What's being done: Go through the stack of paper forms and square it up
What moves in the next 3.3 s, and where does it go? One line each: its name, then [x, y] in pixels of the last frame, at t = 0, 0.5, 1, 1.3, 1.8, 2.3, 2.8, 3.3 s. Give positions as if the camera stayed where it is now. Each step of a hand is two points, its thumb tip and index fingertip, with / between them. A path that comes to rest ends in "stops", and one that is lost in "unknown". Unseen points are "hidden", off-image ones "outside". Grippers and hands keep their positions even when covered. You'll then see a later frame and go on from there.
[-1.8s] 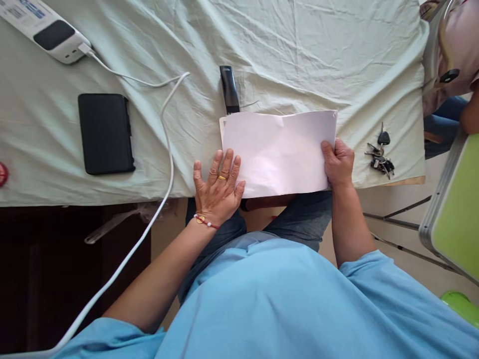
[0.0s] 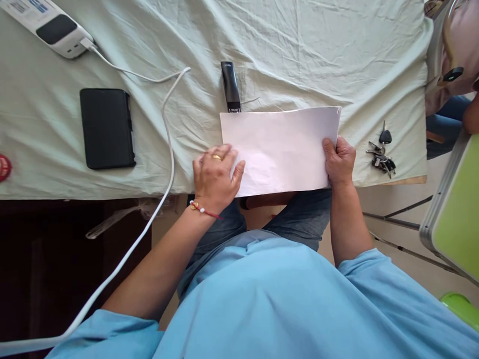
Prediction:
stack of white paper forms: [280, 152] [280, 152] [280, 151] [284, 152] [281, 155] [283, 152] [285, 141] [285, 145]
left hand: [243, 161]/[238, 151] [230, 149]/[222, 136] [231, 154]/[218, 130] [231, 146]/[210, 123] [227, 143]/[218, 158] [234, 151]/[222, 164] [236, 156]/[227, 162] [235, 149]/[220, 165]
right hand: [324, 137]/[324, 149] [325, 138]/[324, 150] [325, 138]/[323, 148] [332, 140]/[327, 146] [333, 140]/[330, 149] [336, 137]/[337, 151] [338, 136]/[336, 149] [339, 136]/[335, 147]

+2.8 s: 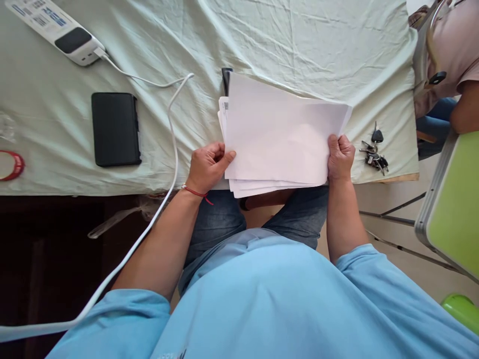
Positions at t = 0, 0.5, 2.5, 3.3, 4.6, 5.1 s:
stack of white paper forms: [281, 140] [282, 144] [274, 101] [278, 122] [271, 103] [274, 108]
left hand: [235, 154]/[227, 161] [234, 147]/[220, 163] [211, 113]/[210, 108] [233, 149]/[220, 140] [202, 107]/[209, 113] [229, 134]/[222, 133]
right hand: [331, 135]/[331, 148] [332, 135]/[330, 146] [325, 121]/[329, 123] [306, 138]/[318, 123] [336, 120]/[333, 122] [319, 132]/[324, 126]

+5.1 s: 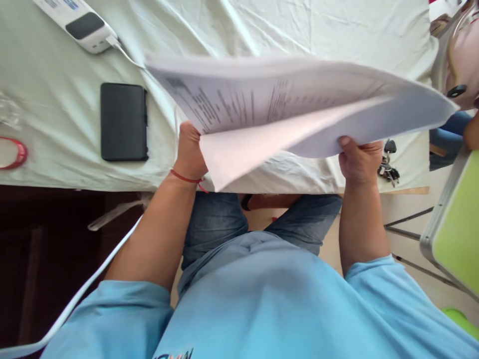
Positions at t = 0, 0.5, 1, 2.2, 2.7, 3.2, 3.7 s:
stack of white paper forms: [290, 112] [294, 125] [298, 127] [292, 172] [294, 156] [294, 153] [293, 152]
right hand: [335, 140]/[339, 134] [346, 123]/[339, 124] [344, 132]/[341, 134] [328, 158]/[328, 161] [328, 138]/[329, 142] [331, 130]/[329, 137] [332, 130]/[330, 138]

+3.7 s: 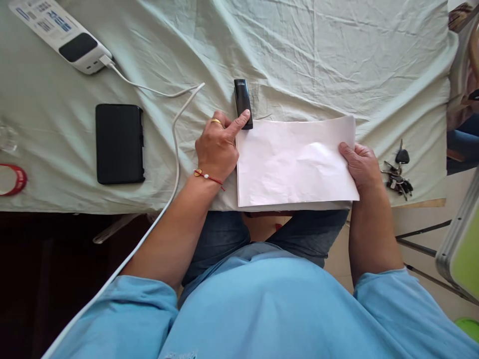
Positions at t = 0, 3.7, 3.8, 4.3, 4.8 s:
stack of white paper forms: [296, 163] [286, 175] stops
right hand: [338, 142]/[336, 148] [327, 162]/[326, 169] stops

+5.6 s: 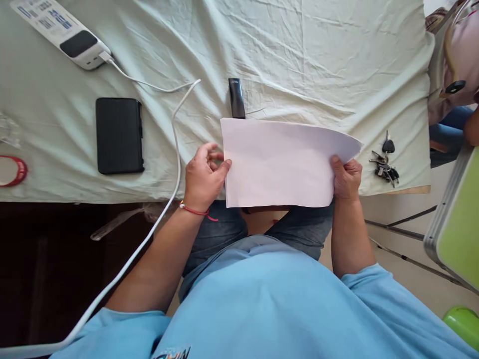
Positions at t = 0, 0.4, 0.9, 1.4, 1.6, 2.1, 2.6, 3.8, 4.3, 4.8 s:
stack of white paper forms: [284, 165] [284, 164] [285, 160] [286, 155] [286, 154] [285, 155] [285, 171] [281, 170] [293, 98] [285, 116]
left hand: [230, 163]/[222, 149] [231, 159]/[224, 173] [236, 167]/[230, 170] [233, 163]/[229, 168] [230, 158]/[221, 175] [233, 159]/[220, 174] [228, 160]/[223, 172] [236, 139]/[233, 145] [239, 101]/[223, 65] [245, 130]/[231, 119]
right hand: [331, 157]/[328, 158] [333, 152]/[329, 156] [335, 151]/[329, 150] [336, 150]/[329, 149] [337, 150]/[329, 151] [335, 151]/[328, 153] [335, 156]/[329, 152] [333, 157]/[330, 152] [345, 134]/[354, 117] [324, 138]/[334, 120]

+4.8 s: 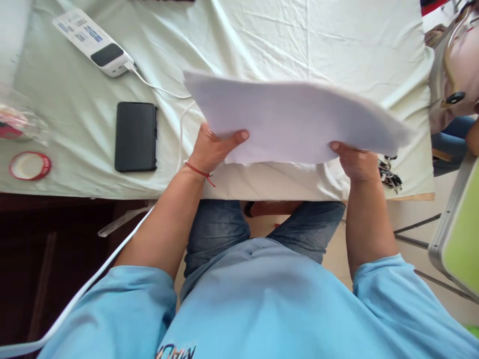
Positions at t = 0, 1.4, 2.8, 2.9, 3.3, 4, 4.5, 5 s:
stack of white paper forms: [290, 122] [289, 160] [291, 171] [293, 171] [290, 174] [296, 163] [295, 159] [296, 157]
left hand: [252, 134]/[240, 124] [235, 128]/[235, 120] [238, 150]/[232, 124] [239, 150]/[235, 127] [240, 150]/[235, 151] [250, 159]/[242, 161] [249, 161]/[238, 165] [251, 167]/[237, 167]
right hand: [327, 143]/[338, 127] [326, 145]/[333, 159] [340, 164]/[340, 176] [342, 165]/[340, 172] [338, 164]/[337, 173] [344, 160]/[342, 168] [343, 160]/[339, 167] [344, 159]/[338, 164]

